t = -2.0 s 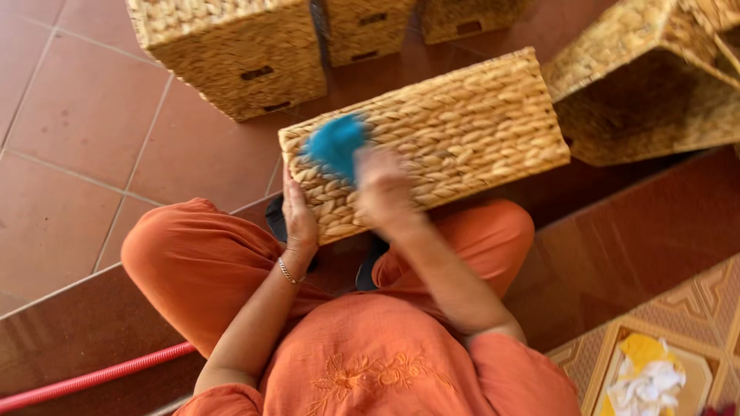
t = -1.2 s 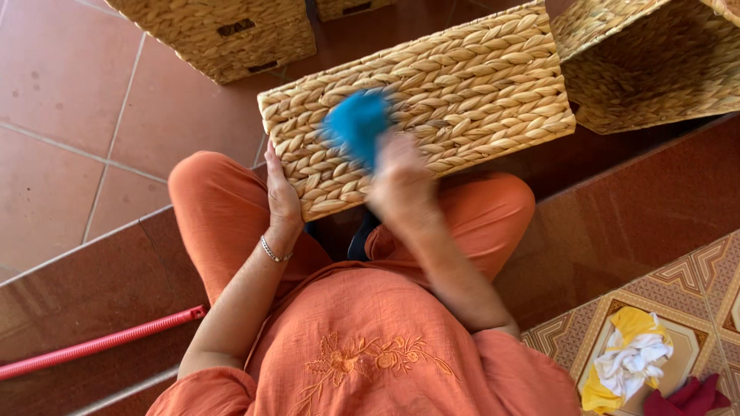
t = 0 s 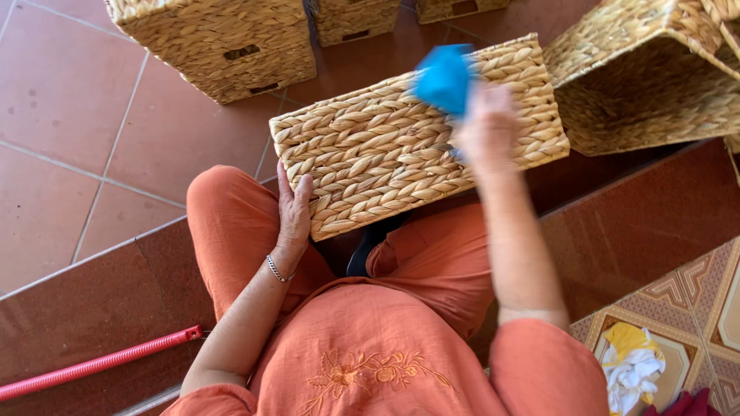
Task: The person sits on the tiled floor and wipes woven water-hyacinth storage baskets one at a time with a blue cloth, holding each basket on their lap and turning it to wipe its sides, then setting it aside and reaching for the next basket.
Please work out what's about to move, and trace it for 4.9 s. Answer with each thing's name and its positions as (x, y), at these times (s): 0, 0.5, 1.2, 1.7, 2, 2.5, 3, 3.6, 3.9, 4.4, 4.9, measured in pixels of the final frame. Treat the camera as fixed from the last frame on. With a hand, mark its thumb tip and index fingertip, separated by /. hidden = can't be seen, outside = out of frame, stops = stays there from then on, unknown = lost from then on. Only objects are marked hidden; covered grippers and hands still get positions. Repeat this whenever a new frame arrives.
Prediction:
blue cloth: (445, 81) (328, 180) (418, 134) (489, 57) (466, 102) (458, 140) (322, 197) (567, 100) (571, 78) (602, 39) (418, 48)
woven water-hyacinth basket: (419, 136) (422, 134) (418, 134) (420, 134) (422, 140) (423, 137) (424, 131) (419, 136) (424, 124) (442, 77) (350, 107)
left hand: (303, 178)/(286, 155) (294, 175)/(293, 153) (292, 170)/(294, 150) (297, 172)/(295, 150) (295, 174)/(297, 151) (300, 172)/(297, 150) (300, 164)/(301, 144) (300, 138)/(288, 131) (304, 95)/(292, 87) (268, 90)/(267, 91) (273, 44)/(281, 1)
right hand: (465, 115)/(474, 90) (367, 208)/(361, 189) (436, 178)/(441, 151) (495, 89)/(515, 69) (469, 145)/(488, 126) (470, 175)/(487, 144) (363, 219)/(355, 189) (556, 116)/(583, 105) (567, 82)/(569, 69) (540, 35)/(556, 6) (425, 92)/(428, 56)

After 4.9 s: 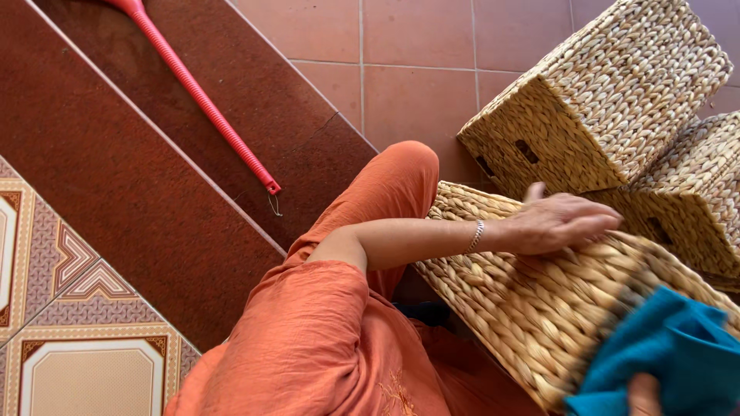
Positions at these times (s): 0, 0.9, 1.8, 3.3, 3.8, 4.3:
blue cloth: (659, 352) (520, 260) (625, 276) (519, 255) (593, 285) (695, 344)
woven water-hyacinth basket: (567, 300) (571, 275) (563, 311) (572, 313) (542, 312) (536, 348)
left hand: (597, 231)/(624, 223) (559, 196)/(570, 188) (536, 221)/(556, 213) (523, 207)/(541, 212) (507, 205)/(525, 210) (515, 249)/(532, 253)
right hand: (627, 372)/(653, 360) (545, 319)/(568, 273) (625, 327)/(669, 304) (553, 312)/(573, 276) (585, 334)/(613, 331) (671, 373)/(709, 387)

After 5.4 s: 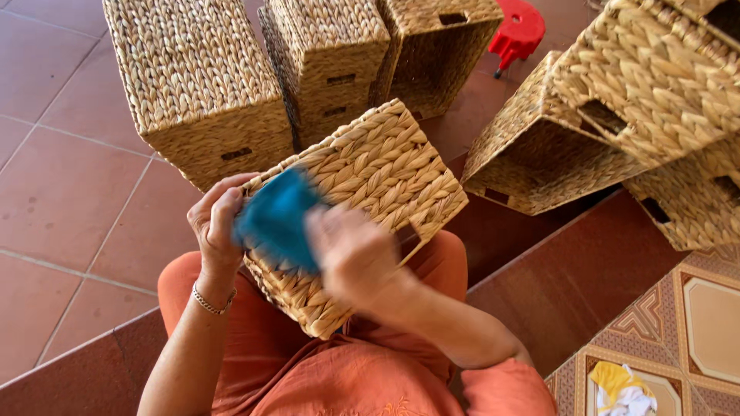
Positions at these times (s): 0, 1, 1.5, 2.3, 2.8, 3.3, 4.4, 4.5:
blue cloth: (279, 218) (449, 142) (429, 147) (460, 189) (487, 164) (417, 170) (301, 267) (361, 212)
woven water-hyacinth basket: (353, 217) (335, 231) (342, 211) (321, 213) (347, 208) (376, 222) (384, 220) (383, 219)
left hand: (232, 190)/(256, 178) (198, 213)/(219, 191) (231, 185)/(246, 185) (185, 151)/(206, 150) (215, 196)/(228, 192) (259, 213)/(270, 213) (265, 223)/(269, 218) (271, 221)/(272, 217)
right hand: (335, 245)/(327, 218) (447, 164)/(445, 160) (427, 178)/(430, 167) (457, 192)/(457, 192) (485, 171)/(481, 170) (411, 187)/(423, 187) (342, 269)/(323, 247) (398, 229)/(384, 201)

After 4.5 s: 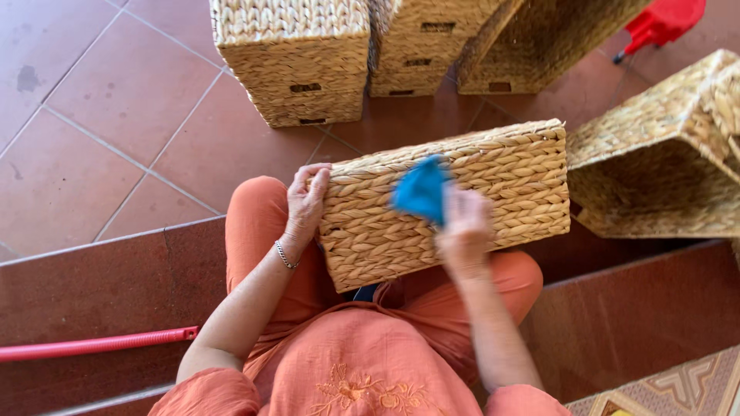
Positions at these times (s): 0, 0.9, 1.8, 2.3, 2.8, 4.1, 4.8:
blue cloth: (422, 191) (508, 160) (563, 163) (385, 223) (575, 188) (330, 229) (518, 64)
woven water-hyacinth basket: (443, 203) (442, 198) (429, 202) (435, 199) (420, 199) (419, 148) (420, 180)
left hand: (325, 173)/(327, 169) (327, 161)/(332, 157) (311, 172)/(324, 173) (308, 170)/(317, 171) (300, 172)/(298, 167) (286, 168)/(312, 152) (331, 175)/(328, 152)
right hand: (457, 219)/(452, 187) (513, 188)/(535, 161) (553, 182)/(587, 169) (416, 243)/(413, 219) (569, 192)/(568, 185) (363, 262)/(361, 210) (523, 97)/(556, 72)

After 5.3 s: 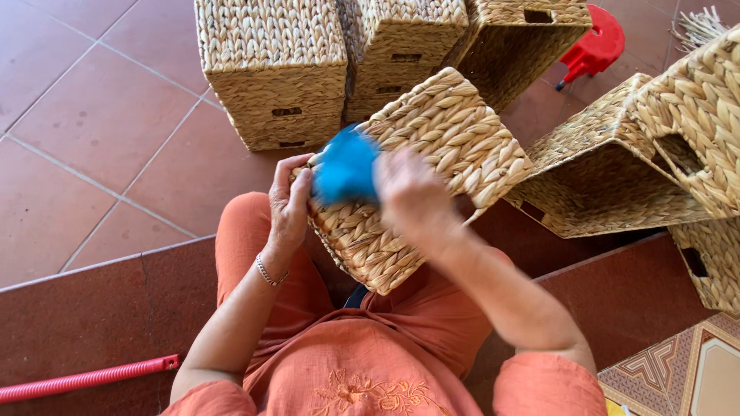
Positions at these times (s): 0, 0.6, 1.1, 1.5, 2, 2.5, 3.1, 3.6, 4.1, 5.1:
blue cloth: (346, 168) (312, 223) (465, 83) (335, 183) (359, 160) (442, 90) (377, 153) (523, 98) (523, 122) (722, 227)
woven water-hyacinth basket: (410, 179) (412, 168) (395, 177) (406, 166) (403, 168) (392, 175) (402, 164) (419, 193) (421, 205) (479, 130)
left hand: (307, 174)/(311, 159) (298, 159)/(305, 148) (307, 163)/(310, 150) (298, 163)/(302, 151) (295, 156)/(299, 145) (301, 164)/(305, 152) (299, 165)/(303, 153) (325, 204)/(315, 173) (315, 221)/(284, 196) (298, 204)/(220, 32)
right hand: (395, 174)/(388, 155) (357, 239)/(351, 209) (482, 119)/(492, 107) (387, 194)/(383, 170) (400, 186)/(400, 167) (464, 123)/(474, 111) (416, 176)/(414, 166) (525, 101)/(522, 99) (523, 125)/(518, 124) outside

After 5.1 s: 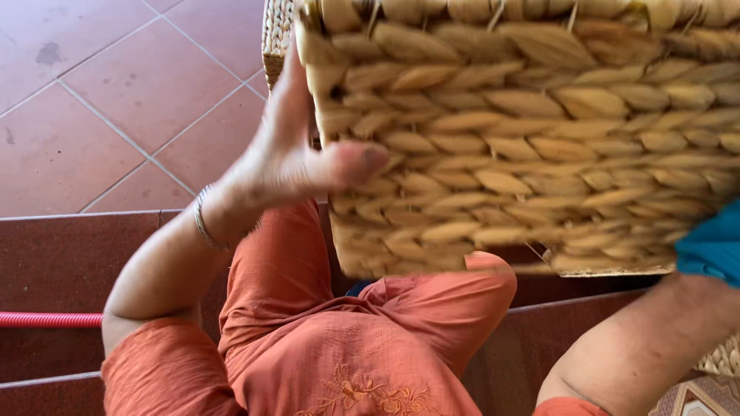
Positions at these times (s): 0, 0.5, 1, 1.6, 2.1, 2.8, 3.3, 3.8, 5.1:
blue cloth: (713, 246) (585, 11) (464, 20) (449, 50) (541, 105) (585, 123) (565, 145) (468, 144) (429, 240)
woven water-hyacinth basket: (520, 133) (448, 9) (345, 19) (334, 47) (314, 48) stops
woven water-hyacinth basket: (569, 87) (569, 87) (569, 87) (569, 87) (569, 87) (530, 58) (549, 66) (508, 53) (426, 158)
right hand: outside (628, 7)/outside (488, 9)/outside (467, 38)/(448, 31) (552, 107)/(530, 97) (615, 110)/(597, 111) (576, 144)/(560, 136) (476, 145)/(461, 140) (438, 256)/(434, 249)

